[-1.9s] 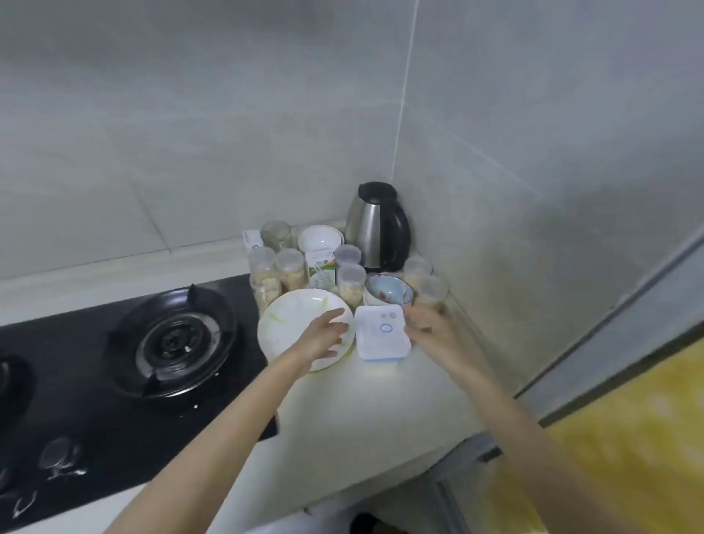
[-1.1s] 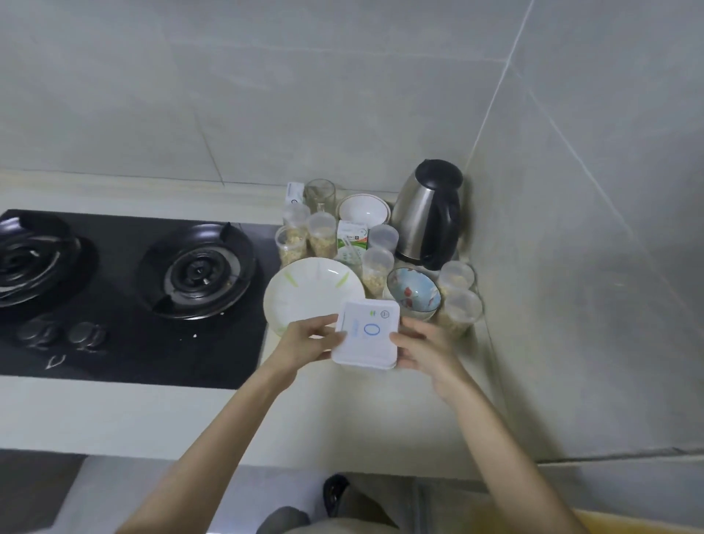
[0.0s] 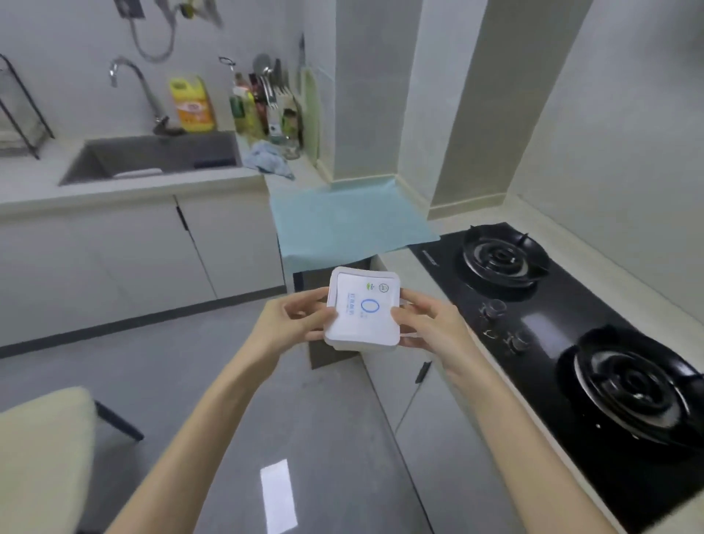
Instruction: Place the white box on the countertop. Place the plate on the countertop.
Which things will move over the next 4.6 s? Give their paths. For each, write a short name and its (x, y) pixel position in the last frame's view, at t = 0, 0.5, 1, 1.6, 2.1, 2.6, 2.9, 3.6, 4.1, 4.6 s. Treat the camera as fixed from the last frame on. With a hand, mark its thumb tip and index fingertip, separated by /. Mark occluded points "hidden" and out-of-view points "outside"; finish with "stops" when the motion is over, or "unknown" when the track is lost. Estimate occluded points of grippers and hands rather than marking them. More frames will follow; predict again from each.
white lidded box: (363, 309) (156, 240) (44, 179) outside outside outside outside outside stops
left hand: (333, 311)/(336, 290) (123, 245)/(121, 227) (11, 176)/(2, 164) outside outside outside outside outside outside outside
right hand: (394, 313)/(390, 289) (179, 231)/(173, 219) (64, 161)/(54, 156) outside outside outside outside outside outside outside

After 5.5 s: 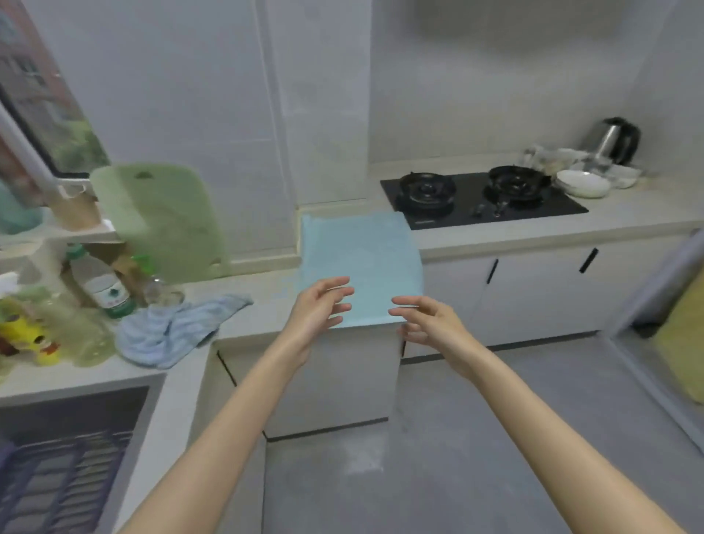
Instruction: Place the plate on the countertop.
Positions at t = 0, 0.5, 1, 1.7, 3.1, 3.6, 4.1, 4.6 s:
white plate with green marks: (583, 184) (583, 184) (583, 184) (583, 184) (591, 168) (570, 159) (568, 213) (578, 328)
left hand: (346, 290)/(352, 279) (531, 212)/(533, 209) (619, 181)/(619, 178) (586, 170)/(576, 170) (600, 165)/(584, 162) (601, 158)/(576, 159) (622, 225)/(601, 227) (661, 356)/(654, 371)
right hand: (397, 311)/(391, 301) (574, 241)/(567, 235) (673, 198)/(666, 196) (642, 171)/(639, 172) (622, 165)/(614, 161) (596, 152)/(583, 147) (585, 196)/(562, 189) (569, 285)/(537, 280)

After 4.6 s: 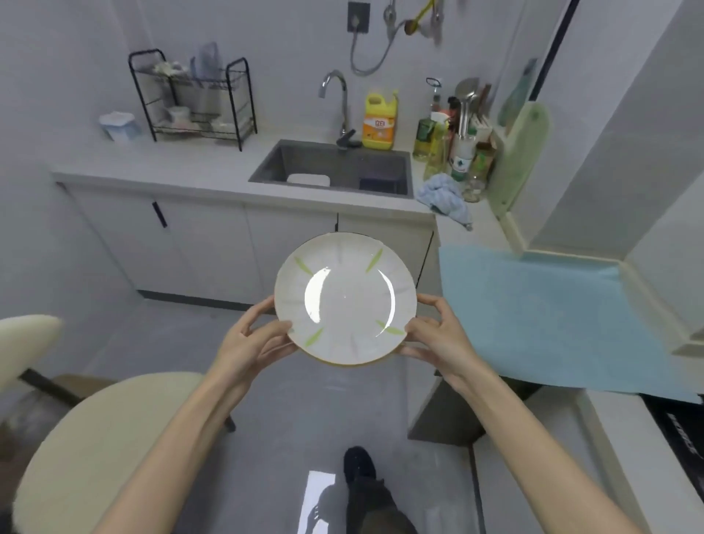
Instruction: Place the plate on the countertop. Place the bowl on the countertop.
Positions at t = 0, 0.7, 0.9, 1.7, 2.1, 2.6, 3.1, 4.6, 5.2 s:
white plate with green marks: (345, 298) (237, 179) (208, 170) (124, 135) (104, 135) (103, 146) (102, 146) hidden hidden
left hand: (294, 326)/(285, 298) (211, 192)/(195, 186) (181, 184)/(168, 177) (100, 144)/(91, 139) (80, 142)/(73, 139) (79, 151)/(77, 152) (78, 149)/(76, 149) (259, 147)/(267, 150) (380, 187)/(391, 192)
right hand: (398, 327)/(410, 300) (275, 185)/(278, 173) (244, 174)/(247, 164) (154, 137)/(157, 133) (131, 135)/(134, 133) (125, 143)/(128, 141) (123, 146)/(127, 142) (268, 163)/(274, 161) (369, 220)/(382, 223)

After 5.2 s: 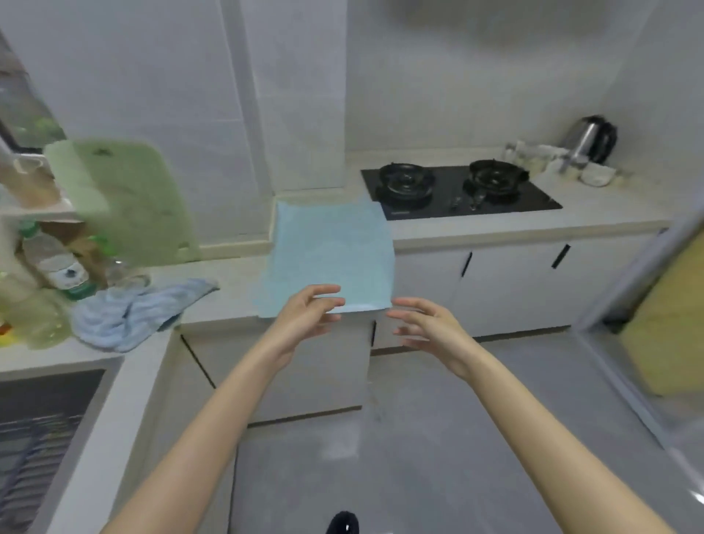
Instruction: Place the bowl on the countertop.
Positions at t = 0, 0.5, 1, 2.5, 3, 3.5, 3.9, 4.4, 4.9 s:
blue floral bowl: (597, 174) (597, 174) (597, 174) (608, 169) (607, 176) (603, 157) (574, 156) (550, 195) (528, 291)
left hand: (338, 298)/(342, 287) (496, 206)/(498, 202) (594, 169)/(594, 169) (607, 158)/(603, 166) (603, 165)/(598, 177) (601, 151)/(594, 158) (587, 148)/(574, 156) (578, 195)/(549, 210) (571, 300)/(541, 317)
right hand: (396, 314)/(390, 302) (542, 235)/(539, 227) (640, 191)/(632, 186) (620, 171)/(613, 177) (618, 178)/(612, 182) (612, 160)/(615, 160) (583, 156)/(572, 159) (561, 189)/(545, 192) (525, 277)/(509, 279)

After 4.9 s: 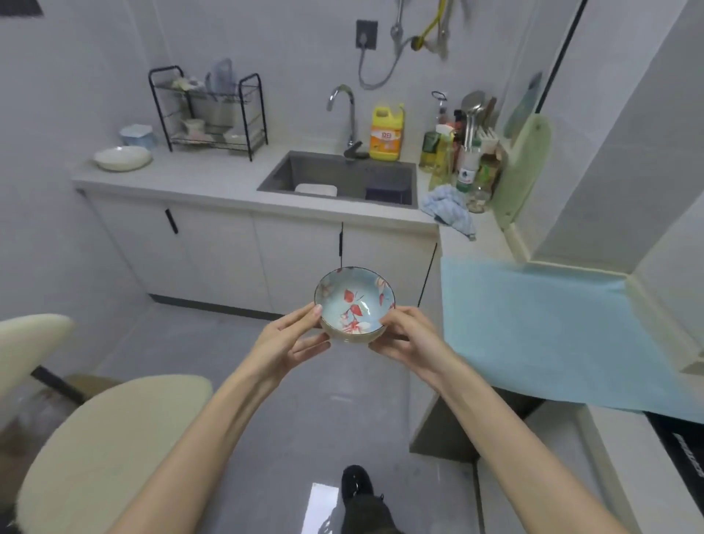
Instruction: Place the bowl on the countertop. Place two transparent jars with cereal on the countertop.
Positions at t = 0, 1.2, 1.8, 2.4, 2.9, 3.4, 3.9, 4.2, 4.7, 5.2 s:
blue floral bowl: (354, 304) (180, 137) (156, 133) (150, 132) (151, 135) (152, 135) (152, 138) (152, 138) hidden hidden
left hand: (323, 310)/(326, 307) (163, 142)/(167, 146) (143, 134)/(147, 140) (142, 132)/(146, 135) (145, 137)/(145, 136) (142, 140)/(144, 139) (166, 142)/(172, 144) (208, 145)/(215, 147) (295, 160)/(303, 163) (396, 195)/(405, 202)
right hand: (377, 321)/(383, 316) (198, 149)/(200, 155) (168, 143)/(173, 151) (162, 144)/(162, 147) (163, 145)/(163, 149) (164, 143)/(165, 145) (186, 138)/(187, 138) (220, 148)/(224, 148) (297, 172)/(305, 172) (384, 217)/(396, 219)

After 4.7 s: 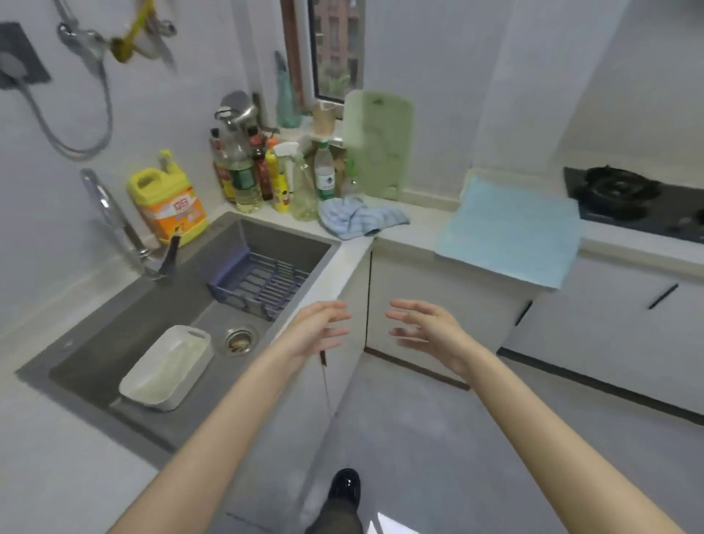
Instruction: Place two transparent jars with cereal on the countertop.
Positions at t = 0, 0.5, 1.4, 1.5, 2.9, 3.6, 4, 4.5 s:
left hand: (344, 313)/(348, 305) (510, 221)/(516, 221) outside outside outside outside outside outside
right hand: (397, 315)/(391, 305) (559, 243)/(556, 236) outside outside outside outside outside outside

